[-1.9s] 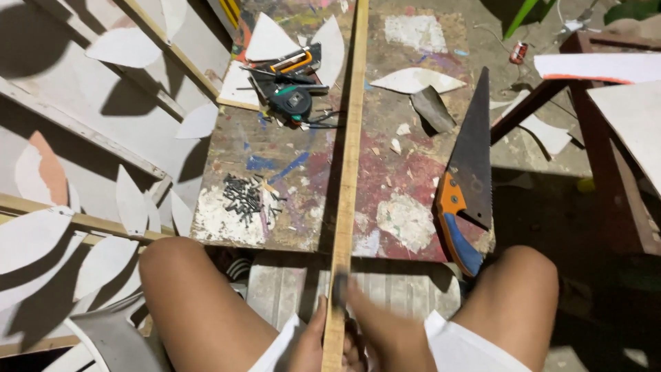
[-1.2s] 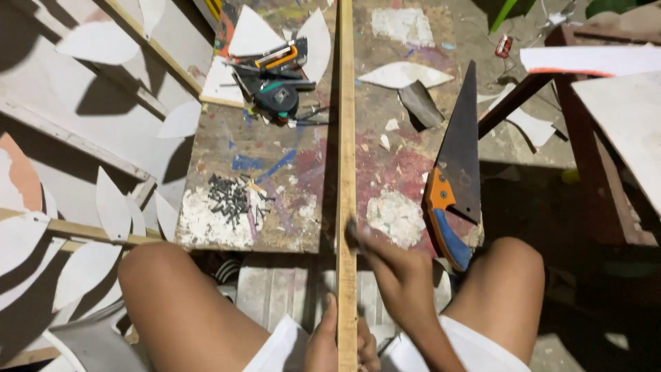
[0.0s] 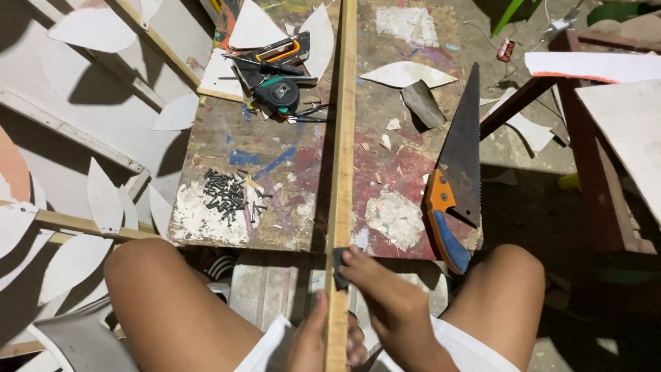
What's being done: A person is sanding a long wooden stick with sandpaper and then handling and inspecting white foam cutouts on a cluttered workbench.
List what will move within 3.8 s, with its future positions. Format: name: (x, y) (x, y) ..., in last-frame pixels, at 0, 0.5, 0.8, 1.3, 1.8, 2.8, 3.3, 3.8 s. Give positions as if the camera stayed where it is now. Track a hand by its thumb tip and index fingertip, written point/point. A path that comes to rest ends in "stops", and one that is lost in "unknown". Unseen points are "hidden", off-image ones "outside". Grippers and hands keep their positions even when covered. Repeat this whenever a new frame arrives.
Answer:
long wooden stick: (344, 176) (337, 171) (339, 172) (341, 171) (345, 181) (362, 172) stops
small dark sandpaper piece: (341, 268) (333, 230) (336, 220) (332, 315) (352, 290) (372, 355) (366, 357) (365, 349)
left hand: (320, 291)/(350, 311) (312, 291)/(336, 293) (313, 298)/(327, 300) (313, 294)/(309, 286) (321, 302)/(331, 296) (351, 284)/(380, 302) (347, 287)/(374, 301) (348, 278)/(373, 297)
right hand: (375, 288)/(345, 271) (340, 250)/(329, 247) (343, 238)/(331, 229) (356, 340)/(342, 309) (359, 334)/(352, 297) (382, 344)/(361, 321) outside/(362, 353) (389, 312)/(377, 290)

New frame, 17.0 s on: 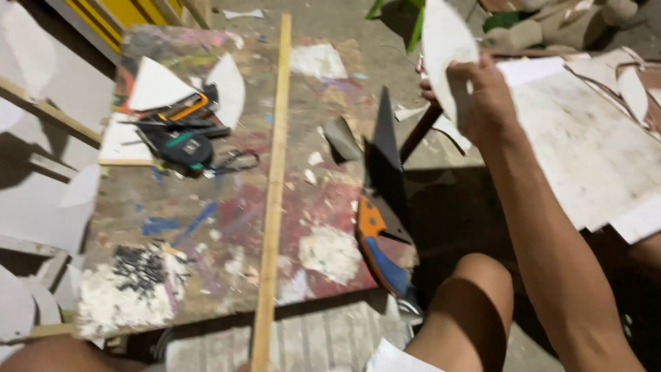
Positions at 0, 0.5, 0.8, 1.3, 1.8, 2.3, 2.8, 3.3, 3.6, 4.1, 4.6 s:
long wooden stick: hidden hidden hidden (294, 199) (298, 209) (298, 209) (288, 213) (226, 283) stops
white leaf-shaped foam cutout: (449, 57) (508, 172) (499, 175) (418, 203) (318, 296) (310, 284) (325, 212) (263, 279) (307, 269) (293, 276) (293, 276)
curled gray sandpaper sheet: (342, 138) (342, 138) (342, 138) (342, 138) (342, 138) (342, 138) (342, 138) (342, 138) (349, 151) (362, 316) (382, 337)
right hand: (453, 68)/(456, 48) (512, 187)/(502, 158) (499, 193)/(494, 168) (424, 223)/(417, 202) (350, 320)/(358, 259) (379, 257)/(366, 252) (376, 254)/(375, 240) (343, 257)/(341, 264) (359, 161)/(363, 165) (367, 291)/(375, 301) (360, 292)/(364, 307)

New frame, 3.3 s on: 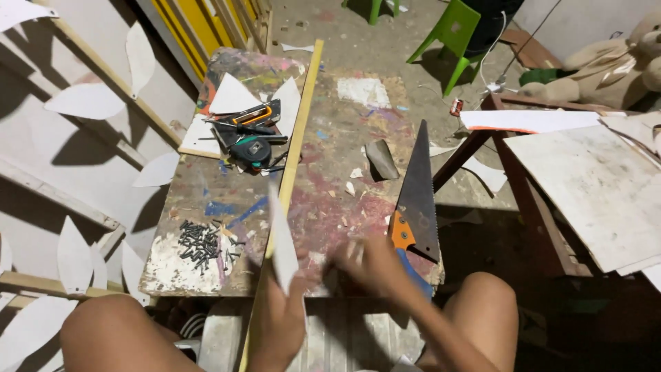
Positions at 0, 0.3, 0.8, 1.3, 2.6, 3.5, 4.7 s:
white leaf-shaped foam cutout: (282, 240) (319, 243) (307, 242) stops
curled gray sandpaper sheet: (381, 159) (370, 153) (365, 275) (381, 292) (251, 228) stops
small folded dark sandpaper piece: hidden hidden hidden hidden (356, 309) (368, 315) (363, 311)
left hand: (303, 269)/(293, 241) (340, 276)/(298, 237) (352, 268)/(344, 274) (350, 289)/(358, 285) (345, 310)/(349, 297) (363, 312)/(366, 297) (352, 315)/(353, 306)
right hand: (351, 243)/(348, 250) (377, 164)/(380, 168) (371, 256)/(376, 269) (364, 264)/(365, 278) (363, 315)/(360, 300) (372, 314)/(369, 307) (360, 320)/(359, 302)

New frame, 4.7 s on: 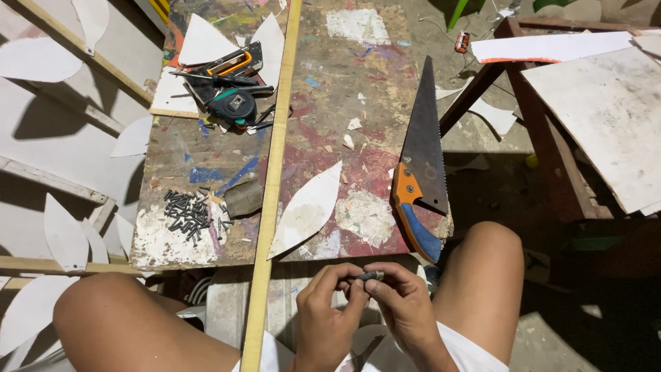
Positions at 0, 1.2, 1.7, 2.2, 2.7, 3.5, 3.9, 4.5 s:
white leaf-shaped foam cutout: (307, 210) (315, 200) (324, 259) (317, 273) (316, 272) (310, 274) (315, 266) (318, 265)
small folded dark sandpaper piece: (370, 277) (394, 262) (385, 247) (328, 244) hidden hidden hidden hidden
left hand: (358, 282)/(359, 274) (315, 229)/(287, 203) (302, 308)/(314, 262) (301, 332)/(307, 288) (323, 329)/(306, 287) (298, 322)/(306, 287) (307, 324)/(305, 290) (299, 324)/(306, 293)
right hand: (366, 285)/(365, 267) (401, 261)/(398, 249) (389, 255)/(392, 231) (348, 255)/(333, 234) (346, 265)/(324, 247) (342, 262)/(323, 247) (336, 259)/(327, 234) (341, 253)/(324, 230)

